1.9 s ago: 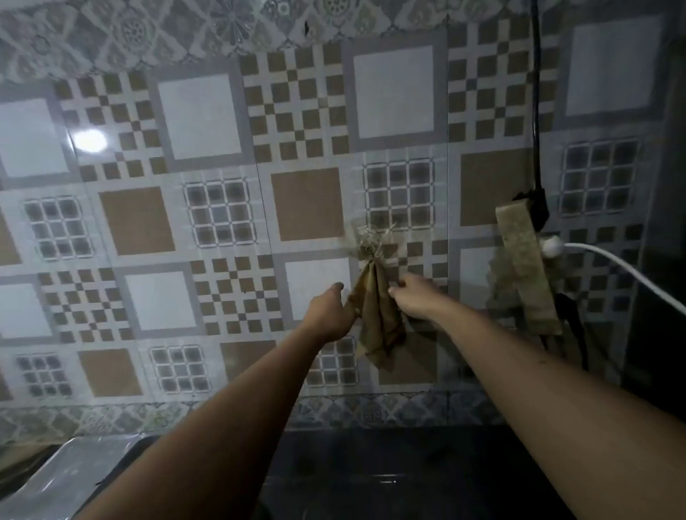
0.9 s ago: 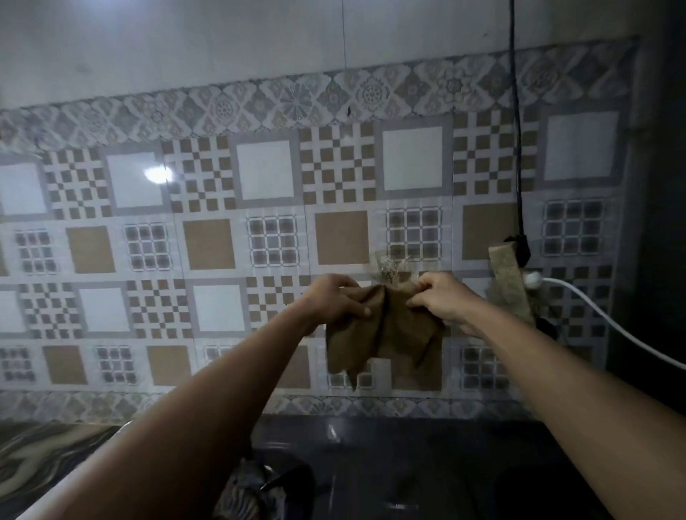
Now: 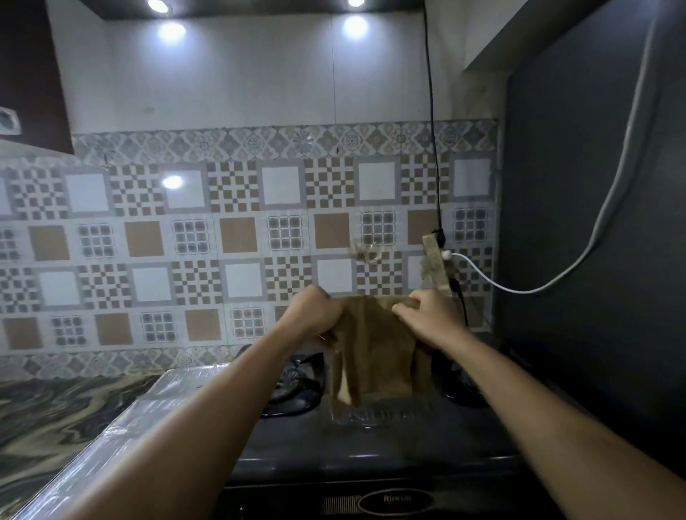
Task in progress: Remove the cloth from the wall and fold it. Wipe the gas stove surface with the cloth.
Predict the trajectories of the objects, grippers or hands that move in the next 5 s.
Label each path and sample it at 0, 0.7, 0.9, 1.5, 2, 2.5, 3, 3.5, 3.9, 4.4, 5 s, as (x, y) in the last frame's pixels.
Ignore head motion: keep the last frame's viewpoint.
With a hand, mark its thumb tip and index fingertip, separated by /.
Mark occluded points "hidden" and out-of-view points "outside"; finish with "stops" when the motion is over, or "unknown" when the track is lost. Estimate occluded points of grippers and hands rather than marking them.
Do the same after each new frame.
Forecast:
brown cloth: (375, 348) (427, 352) (438, 345) (452, 351) (450, 357) (456, 410) (507, 372) (489, 316) (477, 332) (444, 331) (412, 333)
left hand: (343, 304)/(341, 320) (383, 304)/(376, 295) (417, 334)/(424, 340) (439, 339)/(431, 313) (449, 346)/(445, 348) (433, 388)/(434, 392) (416, 388)/(405, 382) (404, 370)/(371, 349) (408, 376)/(374, 350) (412, 381)/(375, 353) (413, 381)/(376, 352)
right hand: (393, 304)/(403, 315) (430, 320)/(423, 314) (436, 311)/(428, 303) (465, 341)/(452, 339) (469, 347)/(450, 345) (461, 381)/(437, 386) (491, 366)/(497, 360) (484, 314)/(487, 313) (474, 331)/(478, 333) (443, 334)/(445, 338) (423, 334)/(419, 332)

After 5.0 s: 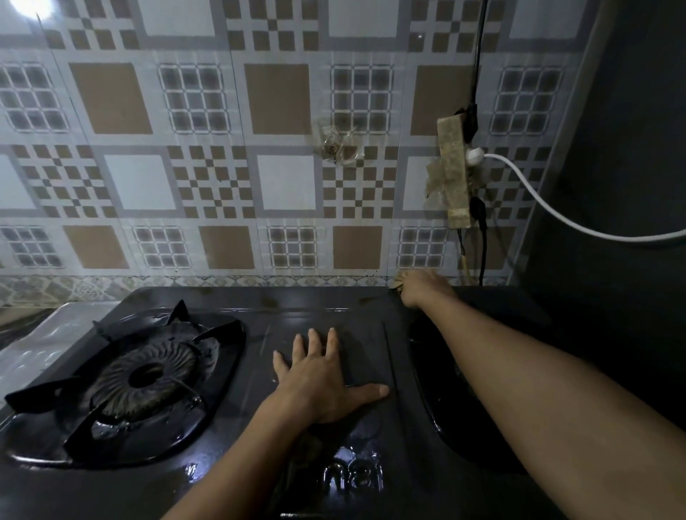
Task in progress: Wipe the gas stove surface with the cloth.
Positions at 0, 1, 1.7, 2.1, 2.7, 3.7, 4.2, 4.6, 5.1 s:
brown cloth: (399, 284) (354, 297) (339, 314) (340, 358) (343, 421) outside outside outside outside
left hand: (385, 387)/(333, 321) (385, 386)/(332, 320) (341, 420)/(290, 355) (342, 406)/(289, 365) outside/(291, 464) outside/(287, 461) outside/(369, 495) outside/(362, 498) outside/(367, 513)
right hand: (415, 288)/(410, 283) (375, 303)/(356, 283) (355, 318)/(343, 308) (358, 361)/(341, 355) (373, 426)/(341, 406) outside/(389, 514) outside outside outside/(659, 501)

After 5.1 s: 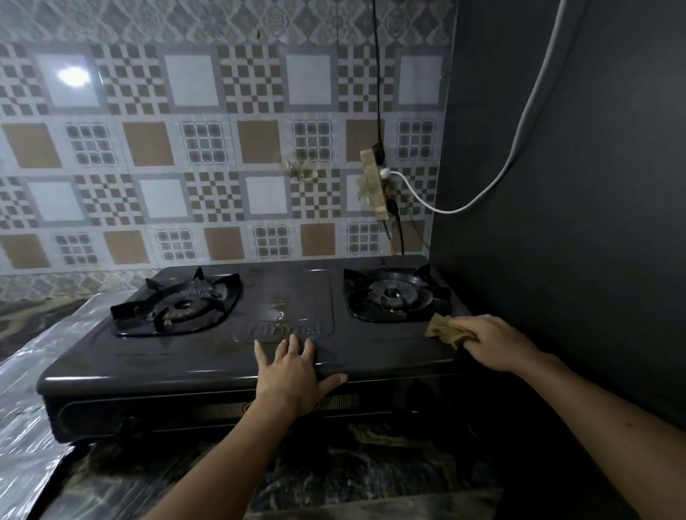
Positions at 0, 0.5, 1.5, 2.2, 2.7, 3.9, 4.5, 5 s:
brown cloth: (448, 331) (450, 325) (318, 338) (271, 340) (223, 343) (58, 347) (86, 369) (170, 354)
left hand: (345, 372)/(309, 336) (343, 371)/(306, 332) (227, 414)/(212, 348) (168, 410)/(142, 349) (117, 407)/(86, 350) (34, 398)/(13, 348) (46, 364)/(59, 346) (134, 348)/(122, 356)
right hand: (462, 339)/(444, 321) (457, 333)/(463, 316) (314, 348)/(332, 332) (261, 351)/(281, 331) (210, 357)/(231, 336) (67, 351)/(55, 337) (95, 363)/(70, 371) (194, 336)/(161, 351)

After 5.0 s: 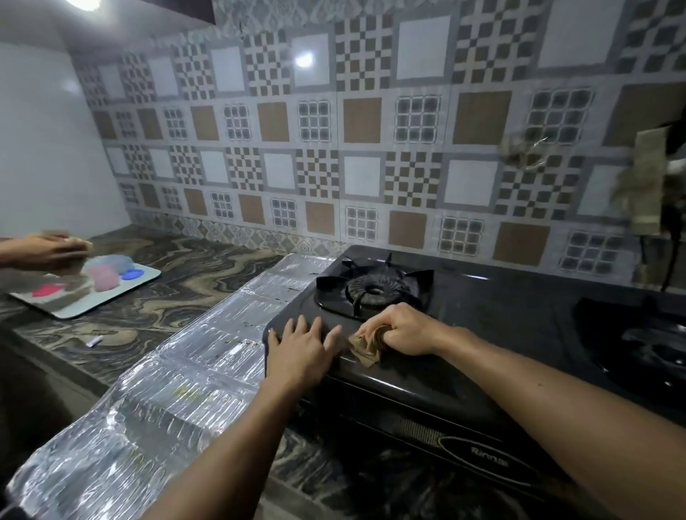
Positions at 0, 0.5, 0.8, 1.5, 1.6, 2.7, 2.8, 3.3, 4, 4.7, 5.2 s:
brown cloth: (368, 346) (429, 352) (451, 357) (490, 358) (478, 350) (470, 297) (466, 295) (446, 278) (439, 273) (422, 265) (379, 255)
left hand: (337, 328)/(321, 329) (404, 341)/(359, 328) (403, 342)/(357, 321) (354, 319)/(303, 284) (352, 319)/(300, 284) (360, 271)/(326, 269) (360, 272)/(327, 269) (358, 275)/(333, 271) (357, 276)/(332, 274) (358, 277)/(334, 272) (356, 277)/(328, 265)
right hand: (393, 334)/(359, 340) (460, 343)/(420, 342) (483, 353)/(444, 349) (495, 338)/(508, 339) (489, 331)/(498, 338) (474, 279)/(484, 284) (474, 278)/(486, 286) (458, 262)/(472, 268) (434, 253)/(451, 256) (420, 256)/(424, 263) (373, 245)/(382, 243)

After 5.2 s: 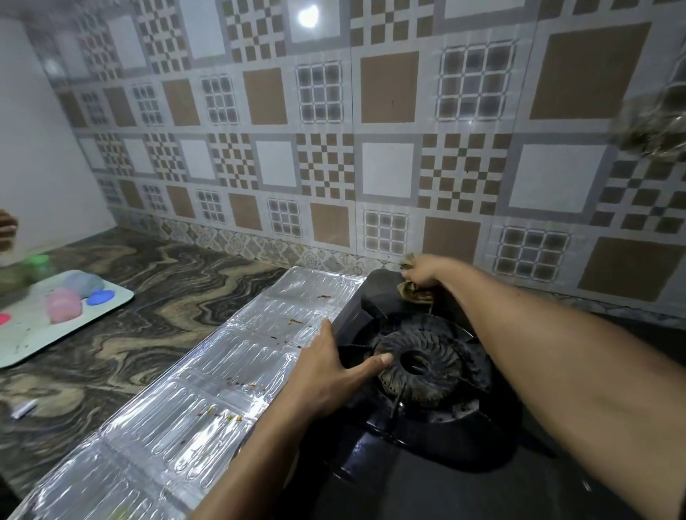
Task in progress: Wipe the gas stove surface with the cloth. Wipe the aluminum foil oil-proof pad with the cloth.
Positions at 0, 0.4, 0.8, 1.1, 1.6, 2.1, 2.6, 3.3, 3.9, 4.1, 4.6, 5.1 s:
brown cloth: (414, 286) (360, 274) (346, 265) (378, 221) (241, 314) (224, 325) (264, 297) (244, 367) (296, 298) (296, 275) (292, 313) (283, 271)
left hand: (388, 350)/(341, 318) (389, 352)/(345, 314) (389, 356)/(344, 329) (378, 350)/(332, 321) (224, 292)/(238, 301) (145, 319)/(157, 325) (252, 438)/(214, 401) (194, 500)/(159, 434) (242, 419)/(209, 368) (250, 416)/(215, 372) stops
right hand: (406, 273)/(417, 268) (354, 280)/(357, 270) (342, 259)/(343, 266) (381, 205)/(371, 208) (276, 276)/(296, 262) (245, 330)/(231, 327) (250, 299)/(260, 291) (241, 370)/(235, 369) (295, 296)/(293, 292) (295, 272)/(296, 266) (299, 302)/(294, 312) (293, 275)/(291, 280)

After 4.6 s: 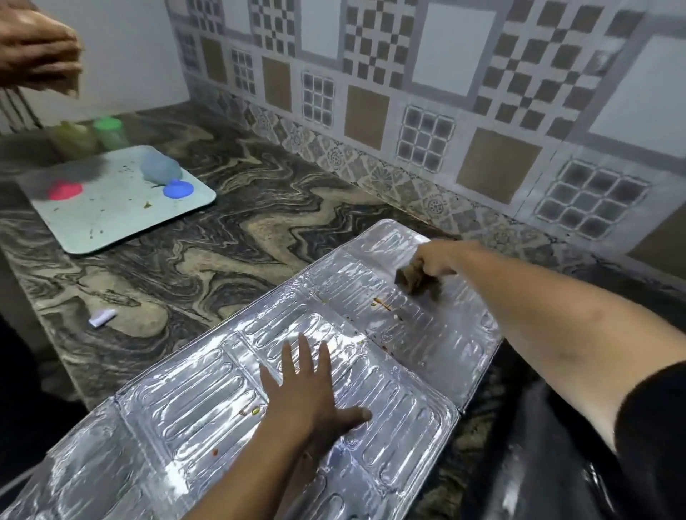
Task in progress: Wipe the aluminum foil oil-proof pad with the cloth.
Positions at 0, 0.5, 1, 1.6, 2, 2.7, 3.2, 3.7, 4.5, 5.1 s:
brown cloth: (416, 278) (409, 217) (479, 285) (411, 274) (370, 233) (364, 264) (408, 342) (311, 291) (301, 288) (342, 271)
right hand: (429, 267)/(418, 278) (423, 227)/(415, 230) (489, 261)/(486, 254) (418, 259)/(418, 267) (380, 241)/(369, 241) (382, 254)/(369, 266) (409, 325)/(417, 330) (334, 290)/(313, 289) (322, 301)/(307, 286) (348, 268)/(338, 268)

